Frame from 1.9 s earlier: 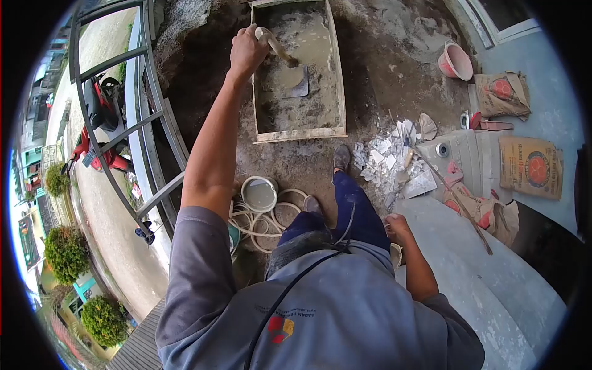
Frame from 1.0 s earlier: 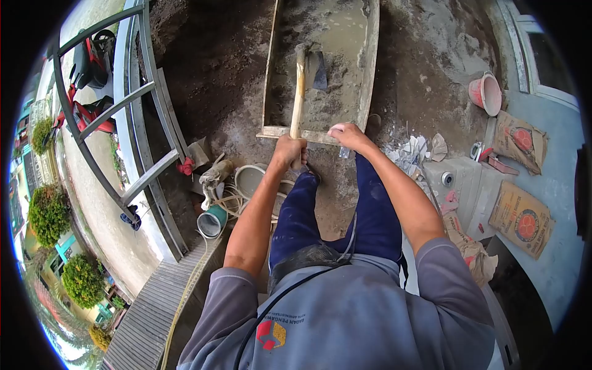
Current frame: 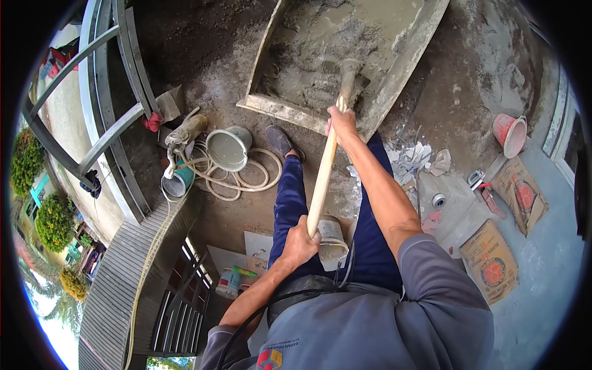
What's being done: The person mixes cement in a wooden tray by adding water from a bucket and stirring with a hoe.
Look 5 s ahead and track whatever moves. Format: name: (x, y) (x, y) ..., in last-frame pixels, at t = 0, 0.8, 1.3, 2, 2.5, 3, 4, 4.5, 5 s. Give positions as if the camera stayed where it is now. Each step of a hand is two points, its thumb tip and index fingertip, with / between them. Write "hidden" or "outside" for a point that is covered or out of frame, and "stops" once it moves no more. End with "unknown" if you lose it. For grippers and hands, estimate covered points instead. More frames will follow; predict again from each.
wooden-handled hoe: (337, 125) (375, 93) (359, 114) (359, 103) (309, 116) (279, 113) (309, 76) (316, 85) (310, 113)
left hand: (319, 229)/(311, 220) (336, 212)/(329, 200) (322, 227)/(316, 216) (316, 219)/(309, 208) (287, 229)/(280, 220) (275, 211)/(267, 203) (279, 193)/(271, 184) (296, 209)/(287, 198) (290, 227)/(283, 220)
right hand: (331, 104)/(334, 108) (369, 66)/(374, 72) (355, 92)/(358, 97) (355, 78)/(359, 84) (304, 99)/(308, 104) (278, 92)/(284, 95) (306, 50)/(311, 56) (308, 64)/(314, 68) (304, 99)/(310, 101)

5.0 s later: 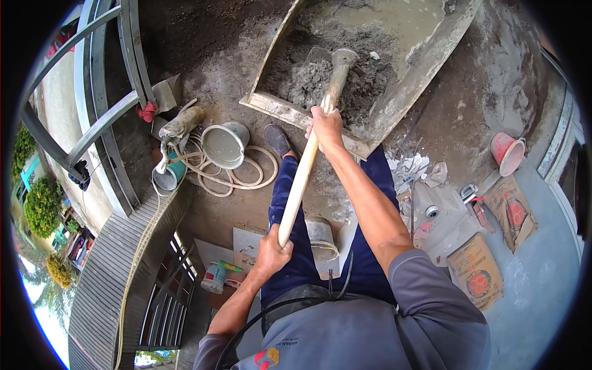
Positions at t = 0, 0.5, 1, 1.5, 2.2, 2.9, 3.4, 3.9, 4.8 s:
wooden-handled hoe: (320, 122) (341, 123) (403, 91) (344, 134) (336, 133) (356, 130) (325, 121) (327, 81) (307, 111)
left hand: (290, 239)/(283, 231) (309, 219)/(301, 209) (364, 197)/(357, 186) (288, 246)/(283, 237) (287, 245)/(281, 238) (319, 244)/(311, 235) (311, 232)/(302, 224) (307, 191)/(296, 182) (295, 228)/(286, 221)
right hand: (315, 105)/(321, 108) (342, 98)/(344, 103) (400, 65)/(401, 71) (343, 113)/(347, 115) (333, 112)/(338, 115) (350, 107)/(353, 111) (320, 99)/(322, 105) (327, 55)/(331, 60) (300, 92)/(303, 98)

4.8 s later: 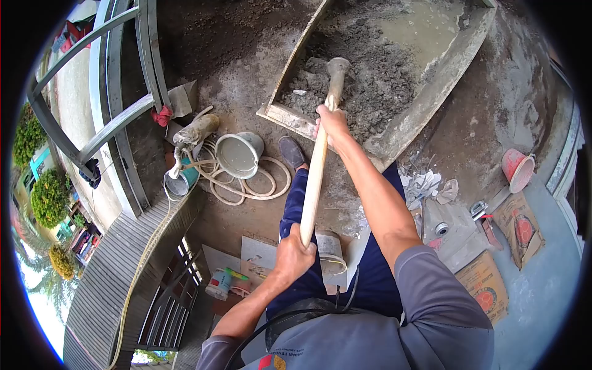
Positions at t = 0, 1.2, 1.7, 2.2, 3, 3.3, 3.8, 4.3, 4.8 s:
wooden-handled hoe: (325, 127) (338, 83) (405, 80) (374, 108) (433, 103) (386, 133) (433, 100) (398, 144) (348, 136)
left hand: (308, 243)/(299, 235) (313, 185)/(306, 177) (355, 205)/(346, 194) (329, 244)/(322, 235) (376, 226)/(370, 213) (357, 224)/(350, 213) (375, 220)/(367, 209) (349, 258)/(341, 247) (336, 246)/(326, 237)
right hand: (318, 107)/(320, 113) (337, 56)/(339, 63) (400, 53)/(401, 59) (370, 90)/(374, 92) (428, 77)/(429, 83) (385, 106)/(385, 112) (427, 67)/(427, 72) (393, 117)/(394, 122) (341, 114)/(343, 119)

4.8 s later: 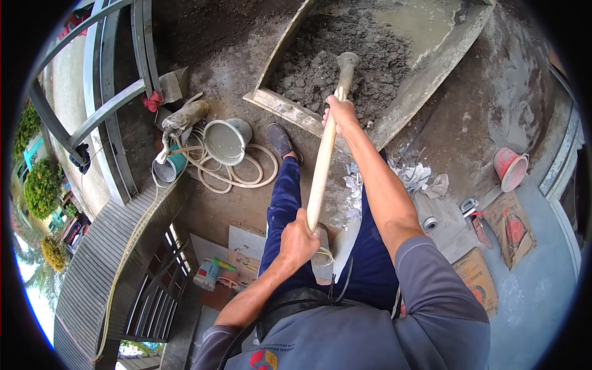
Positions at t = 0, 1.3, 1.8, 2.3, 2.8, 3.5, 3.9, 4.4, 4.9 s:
wooden-handled hoe: (333, 120) (331, 86) (366, 62) (347, 93) (343, 108) (370, 111) (409, 57) (371, 106) (317, 91)
left hand: (317, 232)/(307, 222) (313, 186)/(303, 176) (317, 185)/(308, 172) (309, 219)/(300, 209) (306, 213)/(299, 205) (330, 212)/(323, 202) (350, 177)/(341, 165) (319, 223)/(310, 211) (293, 201)/(285, 192)
right hand: (327, 99)/(329, 104) (333, 61)/(335, 67) (365, 33)/(369, 39) (341, 72)/(346, 76) (341, 88)/(345, 93) (367, 93)/(369, 99) (404, 34)/(405, 42) (367, 81)/(370, 86) (313, 71)/(317, 75)

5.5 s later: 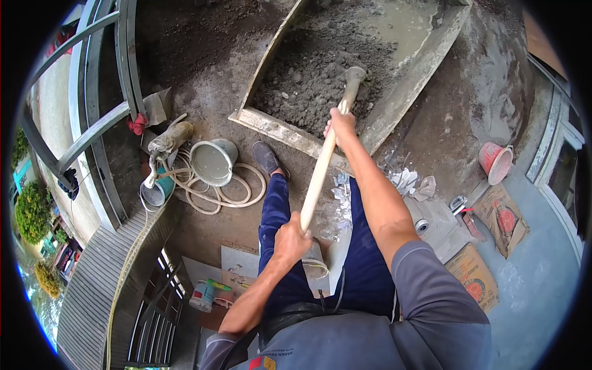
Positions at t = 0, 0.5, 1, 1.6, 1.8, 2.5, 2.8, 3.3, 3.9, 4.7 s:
wooden-handled hoe: (335, 129) (379, 61) (363, 81) (327, 104) (400, 78) (400, 78) (334, 124) (374, 90) (413, 83) (383, 115)
left hand: (311, 229)/(301, 220) (337, 173)/(328, 162) (319, 207)/(311, 196) (308, 233)/(299, 225) (358, 199)/(349, 187) (356, 202)/(346, 189) (317, 234)/(306, 225) (353, 194)/(344, 184) (384, 191)/(374, 181) (339, 180)/(334, 183)
right hand: (334, 106)/(335, 111) (380, 34)/(378, 40) (359, 55)/(363, 60) (320, 86)/(326, 89) (393, 50)/(395, 57) (400, 47)/(400, 56) (331, 103)/(332, 109) (370, 67)/(372, 73) (407, 61)/(406, 68) (352, 159)/(350, 164)

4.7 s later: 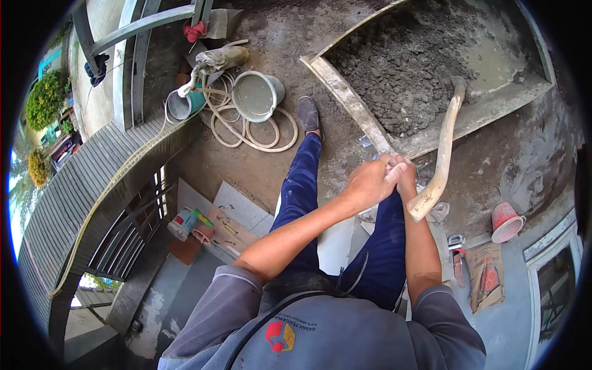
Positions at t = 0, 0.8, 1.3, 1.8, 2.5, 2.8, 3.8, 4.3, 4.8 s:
grey-green bucket of water: (256, 96) (256, 96) (256, 96) (255, 107) (321, 118) (338, 128) (318, 110) (355, 135) (348, 111)
left hand: (400, 166)/(389, 166) (245, 107)/(238, 107) (240, 97)/(238, 97) (220, 103)/(225, 103) (281, 89)/(276, 90) (309, 96)/(301, 94) (288, 77)/(280, 78) (343, 102)/(332, 101) (320, 74)/(311, 76)
right hand: (398, 152)/(393, 156) (273, 103)/(279, 103) (275, 97)/(279, 96) (289, 108)/(293, 107) (365, 142)/(360, 140) (375, 153)/(367, 150) (358, 131)/(350, 130) (383, 158)/(375, 156) (386, 132)/(378, 132)

